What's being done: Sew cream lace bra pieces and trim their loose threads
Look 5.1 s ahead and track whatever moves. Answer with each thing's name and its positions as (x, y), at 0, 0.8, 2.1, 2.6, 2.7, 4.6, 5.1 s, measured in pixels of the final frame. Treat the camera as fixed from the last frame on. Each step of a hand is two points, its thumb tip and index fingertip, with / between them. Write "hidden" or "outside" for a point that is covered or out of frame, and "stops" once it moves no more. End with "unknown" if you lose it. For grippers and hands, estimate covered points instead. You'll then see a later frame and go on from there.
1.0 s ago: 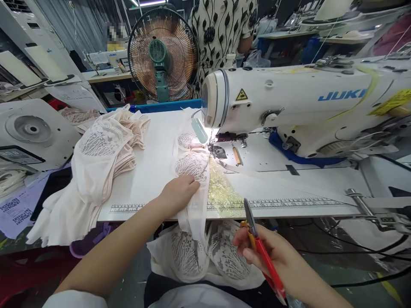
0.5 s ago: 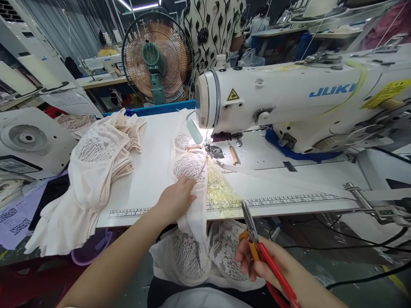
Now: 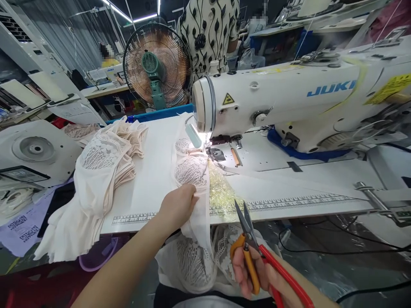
red and yellow handled scissors: (252, 243) (256, 230) (240, 260) (255, 256) (258, 251) (250, 287) outside
cream lace bra piece: (192, 177) (192, 179) (182, 181) stops
cream lace bra piece: (202, 265) (202, 265) (196, 238) (206, 238) (208, 237) (193, 296) (197, 291)
left hand: (193, 197)/(194, 198) (177, 189)/(182, 188) (202, 275)/(201, 283) (181, 279)/(183, 291) (162, 267)/(164, 276) unknown
right hand: (261, 259)/(234, 265) (259, 237)/(237, 251) (216, 271)/(228, 266) (229, 261)/(238, 259) (232, 260)/(240, 258) (238, 284)/(253, 290) outside

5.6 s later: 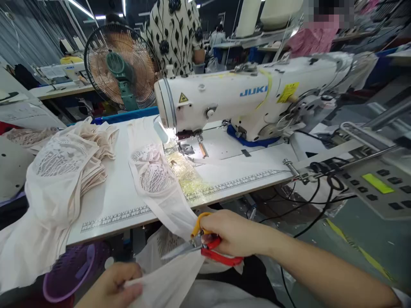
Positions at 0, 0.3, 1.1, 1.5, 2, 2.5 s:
red and yellow handled scissors: (204, 243) (197, 244) (187, 232) (182, 233) (181, 238) (236, 256)
cream lace bra piece: (181, 272) (188, 276) (195, 267) (193, 270) (195, 274) (190, 271)
right hand: (216, 247)/(209, 246) (204, 250)/(208, 242) (197, 241)/(202, 230) (199, 239)/(201, 232) (199, 243)/(200, 234) (227, 287)/(231, 266)

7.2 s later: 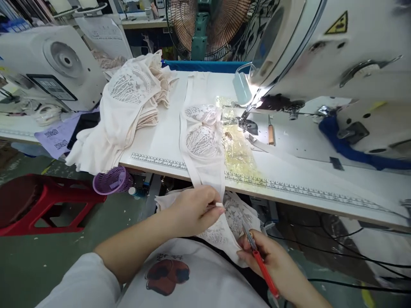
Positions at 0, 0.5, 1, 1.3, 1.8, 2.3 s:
red and yellow handled scissors: (254, 250) (287, 227) (296, 221) (272, 241) (261, 246) (260, 246)
cream lace bra piece: (222, 231) (244, 246) (240, 246) (237, 242) (230, 238) (231, 237)
left hand: (221, 206)/(217, 209) (247, 222)/(240, 224) (250, 229)/(235, 236) (245, 223)/(232, 227) (240, 217)/(229, 222) (241, 216)/(227, 219)
right hand: (237, 251)/(251, 255) (250, 227)/(264, 223) (254, 218)/(266, 220) (280, 264)/(261, 248) (256, 262)/(266, 257) (245, 247)/(265, 258)

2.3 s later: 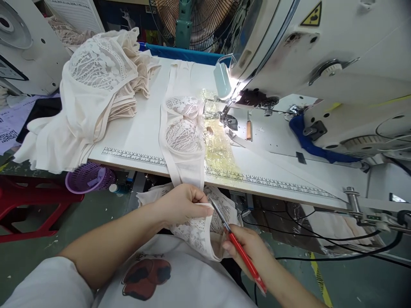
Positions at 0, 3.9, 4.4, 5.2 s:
red and yellow handled scissors: (232, 237) (199, 210) (202, 206) (208, 198)
right hand: (220, 240)/(237, 247) (210, 235)/(215, 234) unknown

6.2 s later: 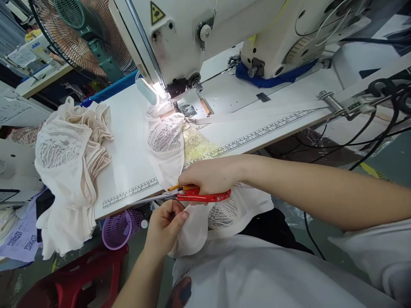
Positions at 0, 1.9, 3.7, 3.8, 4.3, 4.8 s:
red and yellow handled scissors: (184, 194) (222, 220) (267, 185) (262, 180) (224, 213) (246, 215)
cream lace bra piece: (211, 219) (189, 227) (215, 213) (217, 212) (203, 229) (196, 226)
left hand: (188, 210)/(178, 222) (178, 213)/(179, 226) (182, 215)/(184, 219) (187, 216)/(188, 219) (187, 220)/(189, 222) (168, 218)/(173, 222)
right hand: (197, 197)/(198, 194) (218, 235)/(227, 222) (246, 187)/(247, 179) (244, 184)/(243, 174) (219, 216)/(222, 214) (230, 219)/(240, 219)

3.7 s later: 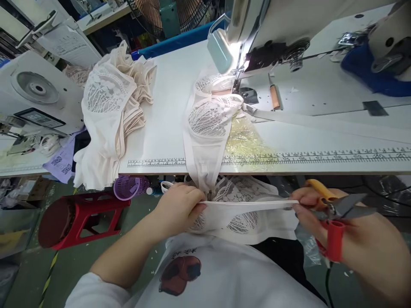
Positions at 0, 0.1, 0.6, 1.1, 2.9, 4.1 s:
red and yellow handled scissors: (330, 218) (326, 209) (253, 222) (278, 235) (299, 228) (264, 255)
cream lace bra piece: (241, 217) (243, 217) (221, 226) (216, 220) (251, 233) (224, 232)
left hand: (202, 203)/(202, 206) (208, 206)/(206, 209) (207, 210)/(207, 212) (193, 201)/(196, 207) (267, 195)/(261, 207) (236, 195)/(223, 197)
right hand: (293, 207)/(299, 199) (293, 203)/(295, 192) (244, 222)/(250, 222) (255, 230)/(268, 235) (317, 261)/(297, 239) (269, 249)/(263, 256)

